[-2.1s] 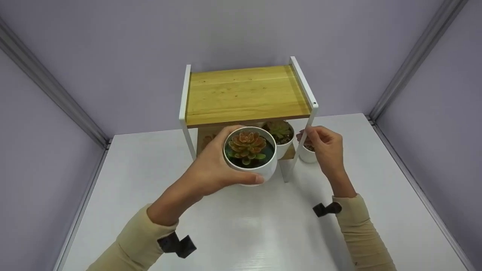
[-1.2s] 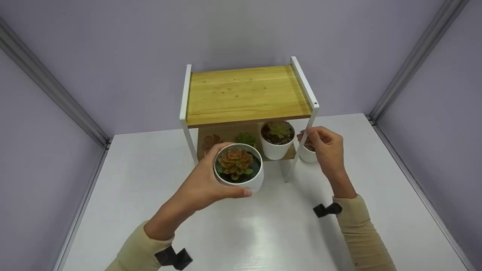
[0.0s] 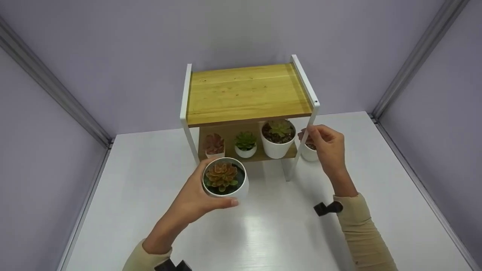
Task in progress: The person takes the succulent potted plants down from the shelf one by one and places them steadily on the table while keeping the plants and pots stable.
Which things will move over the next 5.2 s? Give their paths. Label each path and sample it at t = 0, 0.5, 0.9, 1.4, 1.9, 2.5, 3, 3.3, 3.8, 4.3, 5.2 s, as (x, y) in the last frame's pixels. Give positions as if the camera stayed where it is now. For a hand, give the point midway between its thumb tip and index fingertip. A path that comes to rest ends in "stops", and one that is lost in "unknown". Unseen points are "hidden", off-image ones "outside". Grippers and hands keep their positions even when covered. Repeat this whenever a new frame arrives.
orange-green succulent in round white pot: (225, 179) (218, 181) (211, 185) (198, 186) (189, 187) (177, 181) (172, 173) (169, 169) (169, 161) (173, 157) (176, 158)
left hand: (232, 177) (224, 178) (217, 181) (205, 183) (195, 184) (181, 180) (175, 172) (173, 166) (172, 158) (175, 155) (179, 155)

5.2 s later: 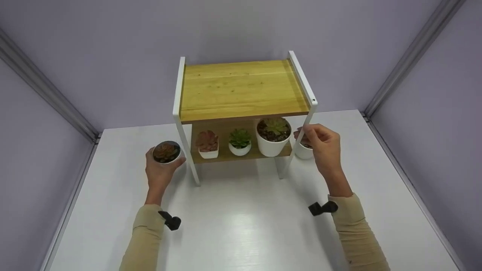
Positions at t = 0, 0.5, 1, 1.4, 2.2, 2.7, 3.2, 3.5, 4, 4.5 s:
left hand: (171, 151) (173, 153) (175, 153) (175, 155) (175, 155) (173, 156) (168, 157) (166, 160) (167, 162) (172, 164)

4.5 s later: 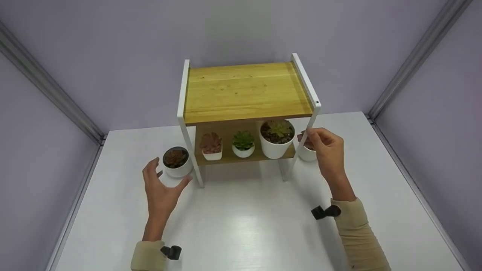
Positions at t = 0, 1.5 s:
left hand: (176, 166) (206, 164)

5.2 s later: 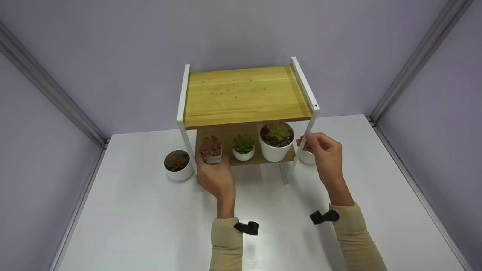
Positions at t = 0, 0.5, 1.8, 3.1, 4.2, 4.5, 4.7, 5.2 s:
pink succulent in small square white pot: (212, 150) (212, 149) (215, 163) (205, 185) (183, 192) (180, 193) (179, 193) (173, 191)
left hand: (213, 150) (214, 148) (220, 158) (208, 182) (186, 189) (183, 190) (183, 190) (177, 188)

